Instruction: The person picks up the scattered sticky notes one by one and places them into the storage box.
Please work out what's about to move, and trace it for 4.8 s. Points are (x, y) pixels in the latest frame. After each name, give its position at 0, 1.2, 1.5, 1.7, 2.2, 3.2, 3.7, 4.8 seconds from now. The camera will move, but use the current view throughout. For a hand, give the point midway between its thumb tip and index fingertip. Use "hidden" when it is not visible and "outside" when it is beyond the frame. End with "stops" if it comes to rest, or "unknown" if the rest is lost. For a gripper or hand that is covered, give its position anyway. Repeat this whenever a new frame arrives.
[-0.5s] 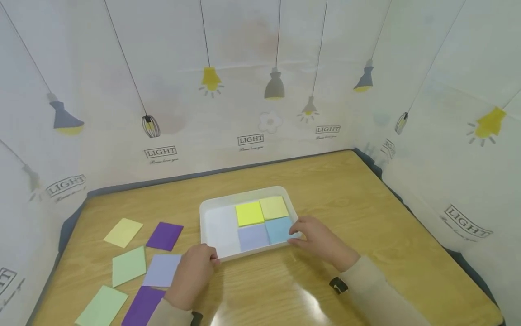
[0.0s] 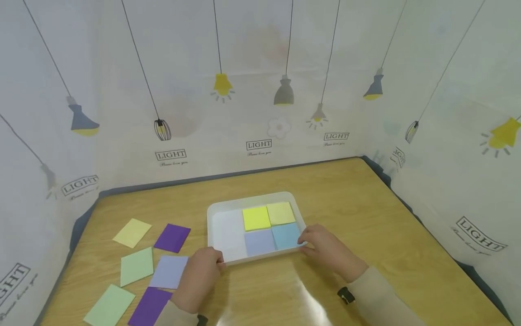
lavender sticky note pad: (169, 272) (169, 272) (169, 272) (169, 272) (170, 269) (171, 268) (173, 267) (176, 262)
left hand: (227, 263) (210, 252) (199, 252) (191, 253) (174, 256) (170, 264) (168, 263) (173, 251)

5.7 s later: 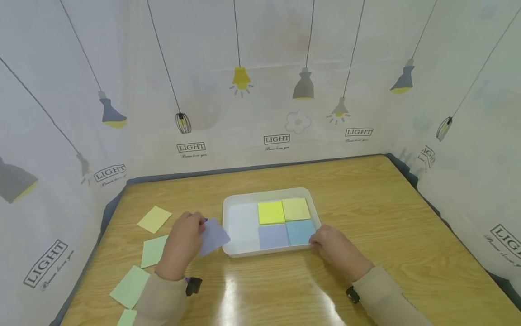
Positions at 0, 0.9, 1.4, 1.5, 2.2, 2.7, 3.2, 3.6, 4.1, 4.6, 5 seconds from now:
lavender sticky note pad: (212, 237) (239, 230) (256, 230) (261, 231) (273, 233) stops
left hand: (208, 222) (236, 216) (254, 217) (258, 218) (270, 220) (274, 222) (276, 221) (276, 221) (275, 222) (272, 223) (262, 222)

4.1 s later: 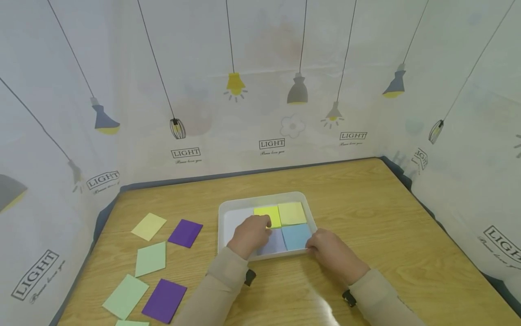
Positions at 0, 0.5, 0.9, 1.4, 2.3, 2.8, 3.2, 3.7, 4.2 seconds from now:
left hand: (271, 226) (268, 227) (258, 227) (244, 221) (220, 220) (205, 221) (194, 223) (189, 225) (189, 226)

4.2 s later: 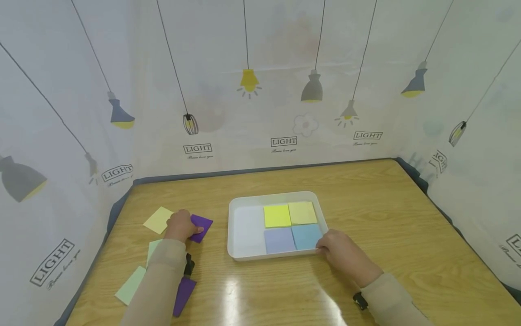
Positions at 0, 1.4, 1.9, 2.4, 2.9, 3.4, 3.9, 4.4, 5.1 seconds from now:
dark purple sticky note pad: (199, 227) (198, 224) (199, 223) (202, 217) (209, 214) (225, 216) (237, 219) (241, 226) (247, 238)
left hand: (199, 222) (197, 217) (197, 209) (203, 205) (209, 201) (226, 199) (239, 202) (245, 208) (251, 219)

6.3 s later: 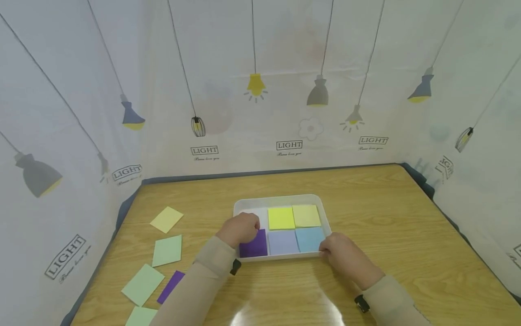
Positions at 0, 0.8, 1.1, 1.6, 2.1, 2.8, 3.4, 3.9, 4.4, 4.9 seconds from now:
dark purple sticky note pad: (170, 286) (170, 286) (170, 286) (170, 286) (170, 286) (170, 286) (170, 286) (170, 286) (167, 300) (169, 296)
left hand: (257, 227) (256, 226) (255, 226) (253, 226) (243, 229) (234, 235) (213, 246) (204, 262) (198, 275) (196, 274)

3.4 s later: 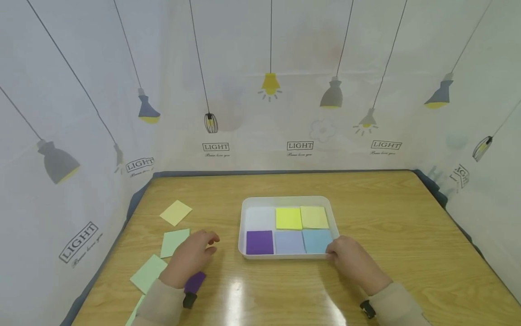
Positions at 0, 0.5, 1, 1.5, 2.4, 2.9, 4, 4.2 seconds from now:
dark purple sticky note pad: (195, 283) (195, 283) (183, 289) (184, 285) (194, 269) (208, 254) (222, 242) (226, 239)
left hand: (220, 242) (211, 257) (204, 270) (203, 269) (208, 253) (218, 244) (230, 229) (234, 225)

